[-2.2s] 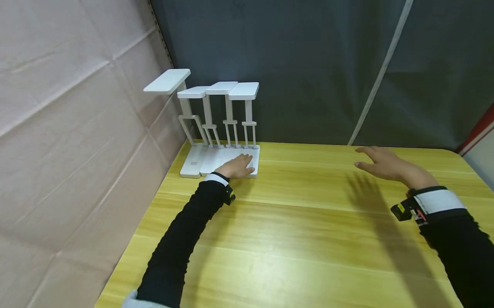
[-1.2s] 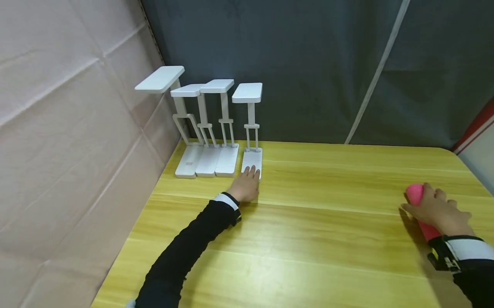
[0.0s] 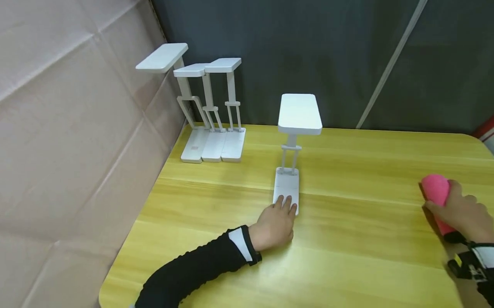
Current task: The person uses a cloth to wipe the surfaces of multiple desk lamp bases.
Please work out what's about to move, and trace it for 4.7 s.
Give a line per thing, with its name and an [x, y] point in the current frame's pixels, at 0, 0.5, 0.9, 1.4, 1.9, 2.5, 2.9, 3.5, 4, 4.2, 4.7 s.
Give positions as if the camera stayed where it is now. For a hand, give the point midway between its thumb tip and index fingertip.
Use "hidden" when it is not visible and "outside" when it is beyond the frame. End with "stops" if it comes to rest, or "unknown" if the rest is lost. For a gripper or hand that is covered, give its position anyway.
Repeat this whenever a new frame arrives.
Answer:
pink cloth: [440, 201] [409, 195] [304, 190] [305, 202] [311, 229] [285, 188] [285, 203] [301, 210] [297, 193] [300, 202] [308, 230]
left hand: [297, 220] [274, 203] [283, 196] unknown
right hand: [450, 195] [406, 188] [307, 192] [305, 204] [307, 226] [286, 190] [285, 206] [297, 208] [296, 195] [298, 204] [304, 225]

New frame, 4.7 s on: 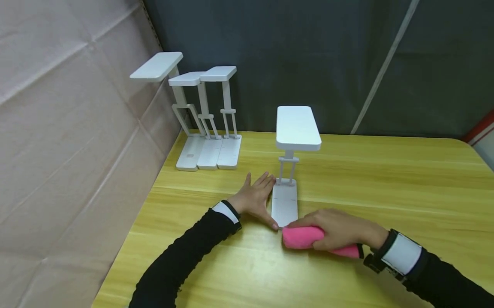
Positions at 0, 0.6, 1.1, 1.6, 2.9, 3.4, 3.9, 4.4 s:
pink cloth: [306, 238] [305, 183] [306, 196] [309, 223] [308, 245] [313, 186] [306, 204] [312, 235]
right hand: [302, 232] [310, 183] [309, 200] [312, 227] [307, 244] [316, 188] [310, 207] [313, 234]

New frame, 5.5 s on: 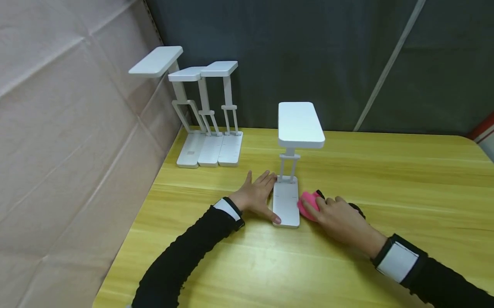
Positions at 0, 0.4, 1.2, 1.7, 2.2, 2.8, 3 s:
pink cloth: [310, 206] [308, 242] [283, 240] [304, 240] [279, 243] [303, 240] hidden
right hand: [316, 209] [310, 246] [283, 244] [305, 243] [282, 246] [304, 241] unknown

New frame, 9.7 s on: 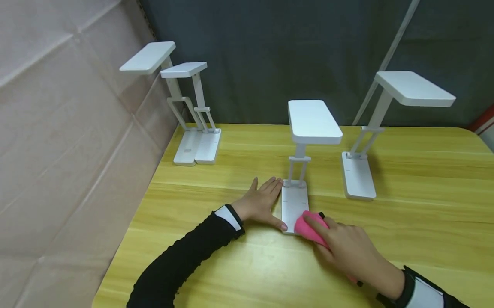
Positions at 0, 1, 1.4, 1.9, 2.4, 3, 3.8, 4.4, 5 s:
pink cloth: [313, 228] [292, 202] [295, 221] [306, 209] [306, 203] [311, 243] [299, 213] [317, 227] [317, 187]
right hand: [312, 231] [293, 204] [297, 224] [306, 214] [310, 207] [311, 241] [302, 215] [313, 223] [324, 192]

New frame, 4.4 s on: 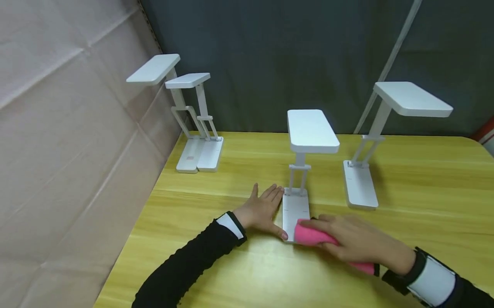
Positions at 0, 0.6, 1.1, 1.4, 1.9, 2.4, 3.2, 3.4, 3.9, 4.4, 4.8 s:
pink cloth: [316, 235] [317, 194] [321, 222] [324, 234] [324, 197] [317, 195] [323, 237] [324, 261] [286, 257] [307, 256] [322, 257]
right hand: [312, 231] [324, 200] [326, 227] [328, 239] [324, 198] [321, 200] [328, 241] [321, 260] [288, 260] [307, 257] [319, 259]

